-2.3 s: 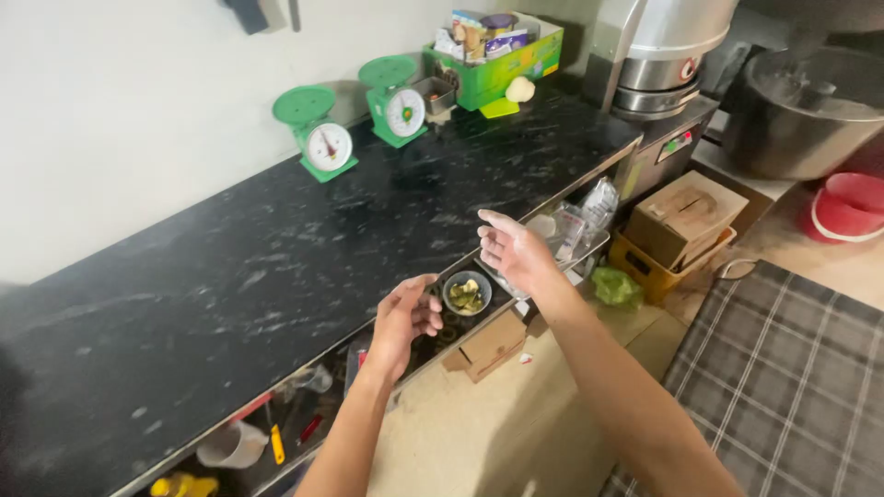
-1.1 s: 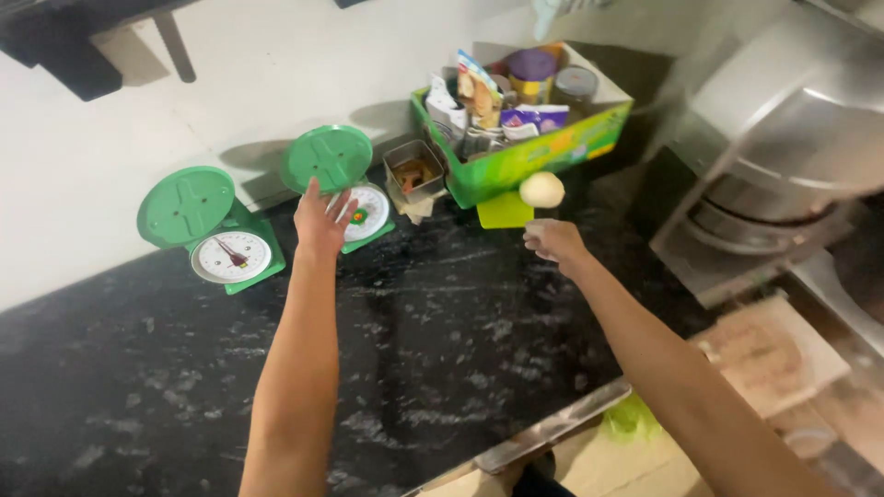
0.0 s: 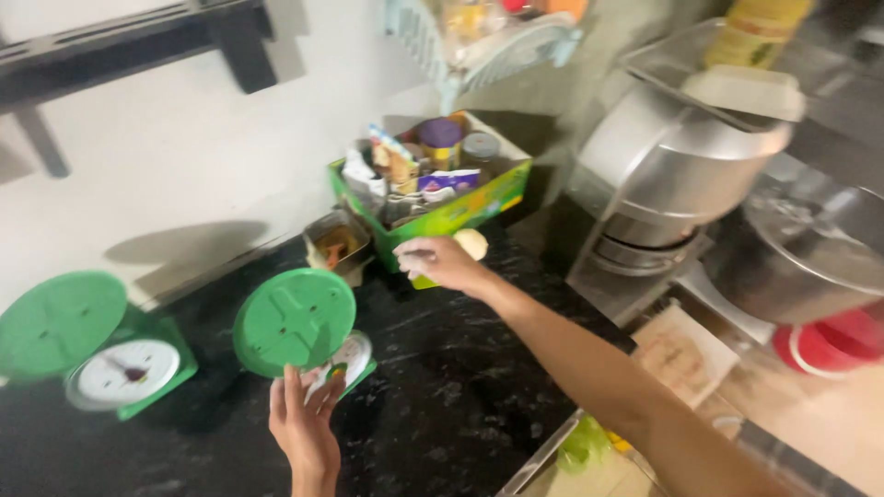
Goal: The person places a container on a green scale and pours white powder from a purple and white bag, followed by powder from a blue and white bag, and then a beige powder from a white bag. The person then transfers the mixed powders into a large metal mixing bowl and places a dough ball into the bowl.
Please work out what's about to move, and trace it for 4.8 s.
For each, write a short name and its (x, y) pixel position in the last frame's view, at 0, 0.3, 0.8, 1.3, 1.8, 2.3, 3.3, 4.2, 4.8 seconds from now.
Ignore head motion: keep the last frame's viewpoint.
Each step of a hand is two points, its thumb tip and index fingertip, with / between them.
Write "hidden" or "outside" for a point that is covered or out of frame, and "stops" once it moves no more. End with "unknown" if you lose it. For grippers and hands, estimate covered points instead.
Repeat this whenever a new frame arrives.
white rectangular foam tray: (746, 92) (746, 92) (722, 89) (611, 69) (298, 307) (296, 305) (296, 305) (296, 305) (297, 313)
purple and white bag: (447, 184) (447, 184) (447, 184) (447, 184) (447, 184) (447, 184) (443, 311) (408, 212) (322, 243)
left hand: (287, 366)/(306, 376) (340, 377)/(362, 376) (386, 330)/(395, 325) (378, 345)/(384, 341) (329, 403)/(339, 395) (349, 383)/(355, 378) (476, 344)/(449, 328) (322, 334)/(329, 332) (240, 357)/(253, 356)
right hand: (401, 259)/(394, 255) (614, 161)/(603, 159) (738, 121)/(762, 97) (654, 83)/(648, 56) (320, 286)/(311, 260) (470, 185)/(474, 167) (448, 277)/(451, 277) (424, 216)/(418, 220) (329, 217)/(340, 197)

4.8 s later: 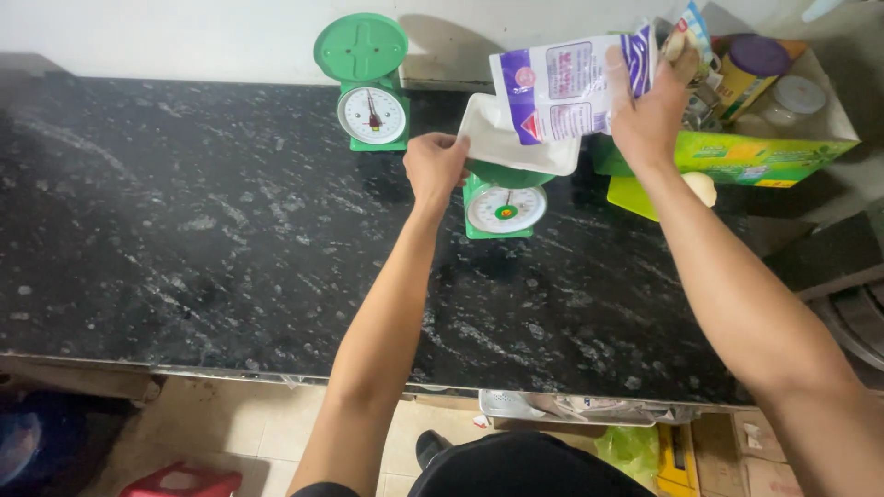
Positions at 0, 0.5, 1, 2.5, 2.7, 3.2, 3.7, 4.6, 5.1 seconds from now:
purple and white bag: (572, 91) (554, 77) (552, 70) (555, 64) (552, 56) (547, 63) (566, 61) (570, 59) (563, 57)
left hand: (462, 139)/(467, 148) (421, 182)/(437, 199) (432, 251)/(437, 268) (443, 256)/(439, 267) stops
right hand: (616, 53)/(633, 44) (589, 25)/(618, 61) (590, 13)/(626, 48) (593, 8)/(616, 41) (589, 5)/(611, 33) (584, 9)/(613, 43) (608, 9)/(638, 52) (618, 5)/(652, 51) (613, 4)/(645, 55)

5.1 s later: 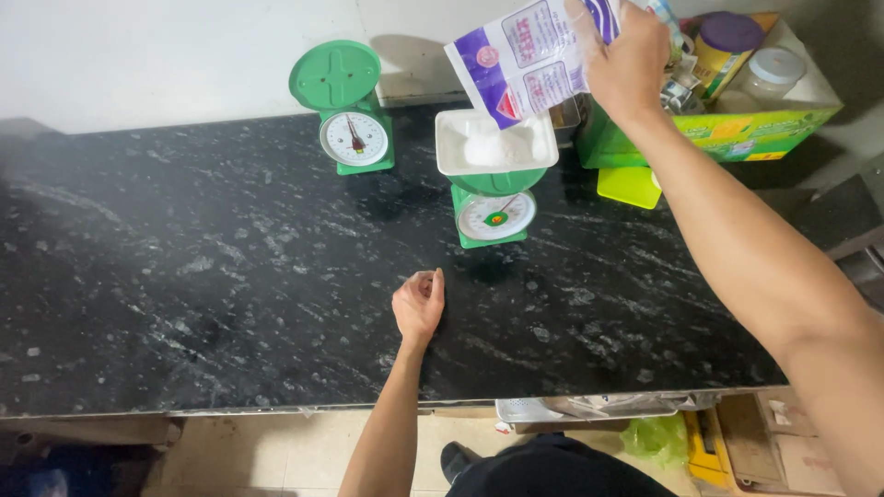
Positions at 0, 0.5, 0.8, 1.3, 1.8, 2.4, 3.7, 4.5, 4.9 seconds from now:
purple and white bag: (532, 59) (528, 56) (528, 66) (531, 61) (566, 66) (650, 134) (786, 78) stops
left hand: (437, 271)/(438, 281) (437, 272)/(437, 289) (437, 273)/(437, 283) (437, 274)/(438, 282) (437, 272)/(438, 281) (466, 422)/(547, 428) (818, 39)/(804, 52) outside outside
right hand: (572, 4)/(612, 49) (583, 4)/(600, 40) (575, 11)/(594, 15) (586, 11)/(602, 20) (625, 27)/(645, 21) (688, 137)/(656, 149) (782, 133)/(718, 132) (729, 133)/(692, 136) (708, 128)/(673, 132)

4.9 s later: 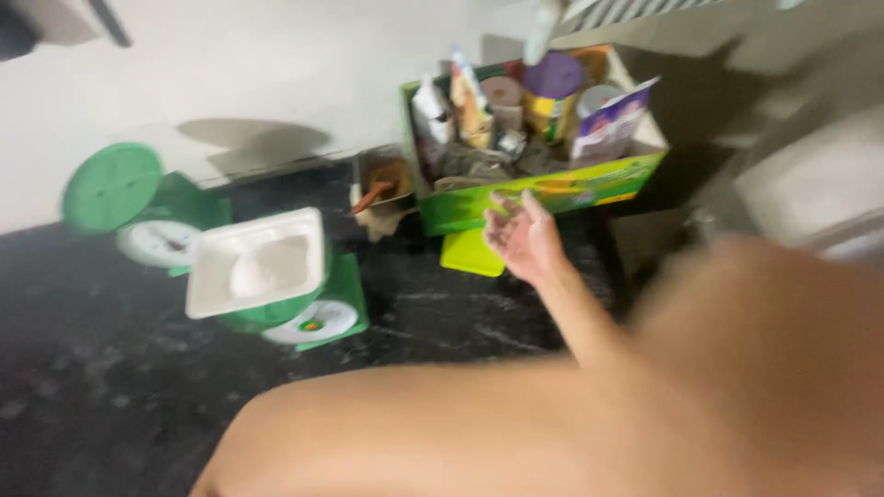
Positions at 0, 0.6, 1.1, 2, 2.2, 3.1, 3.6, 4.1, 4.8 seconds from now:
white rectangular foam tray: (257, 262) (257, 262) (257, 262) (254, 258) (265, 254) (255, 257) (239, 274) stops
blue and white bag: (468, 101) (473, 93) (467, 99) (365, 193) (347, 194) (329, 205) (317, 211) (313, 218) (312, 196)
left hand: (743, 370)/(752, 359) (491, 93)/(463, 99) (455, 57)/(450, 67) (196, 235)/(202, 241) (214, 267)/(227, 282) (213, 275)/(231, 282) (160, 332)/(202, 348) (252, 389)/(259, 407) (264, 392)/(257, 419)
right hand: (530, 190)/(499, 196) (575, 211)/(552, 212) (550, 212)/(530, 213) (428, 194)/(398, 196) (409, 202)/(385, 201) (386, 202)/(372, 204) (378, 213)/(358, 184) (350, 204)/(380, 167) (366, 175)/(371, 158)

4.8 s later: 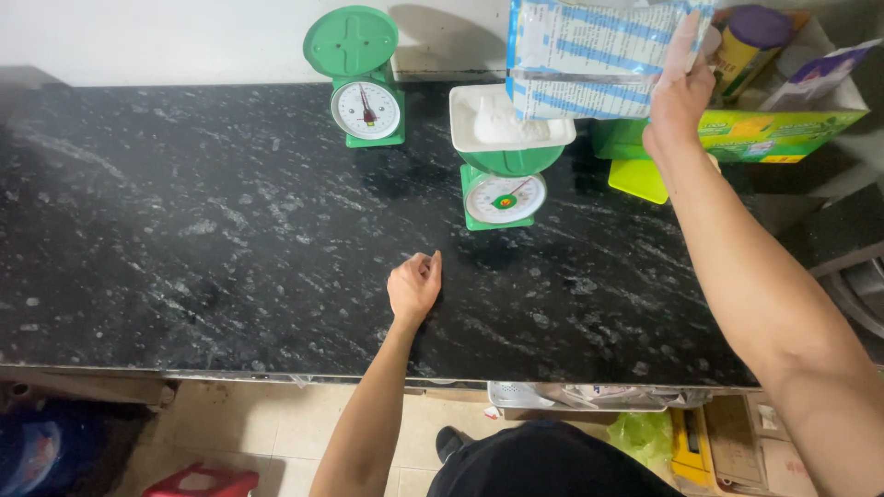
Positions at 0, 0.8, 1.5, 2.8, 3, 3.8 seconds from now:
blue and white bag: (605, 58) (587, 53) (599, 56) (573, 43) (575, 40) (596, 48)
right hand: (691, 36)/(666, 35) (675, 12)/(669, 56) (694, 2)/(684, 44) outside/(663, 34) outside/(665, 30) outside/(699, 34)

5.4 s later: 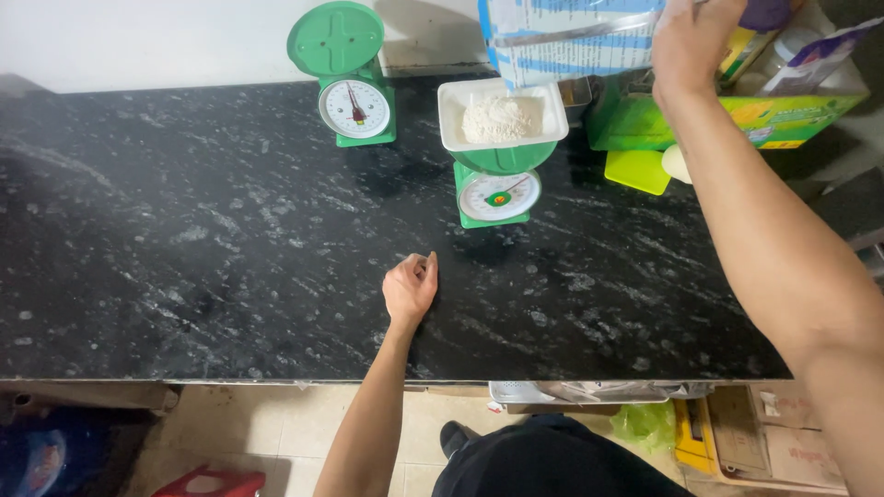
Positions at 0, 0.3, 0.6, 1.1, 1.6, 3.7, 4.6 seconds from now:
blue and white bag: (580, 30) (565, 39) (560, 37) (572, 45) (576, 44) hidden (595, 97)
left hand: (432, 257)/(425, 275) (432, 256)/(424, 278) (433, 257)/(425, 276) (432, 257)/(424, 276) (433, 256)/(427, 275) (431, 258)/(424, 277) (553, 66)/(540, 93)
right hand: outside/(695, 8) outside outside/(676, 8) outside outside/(680, 30) unknown

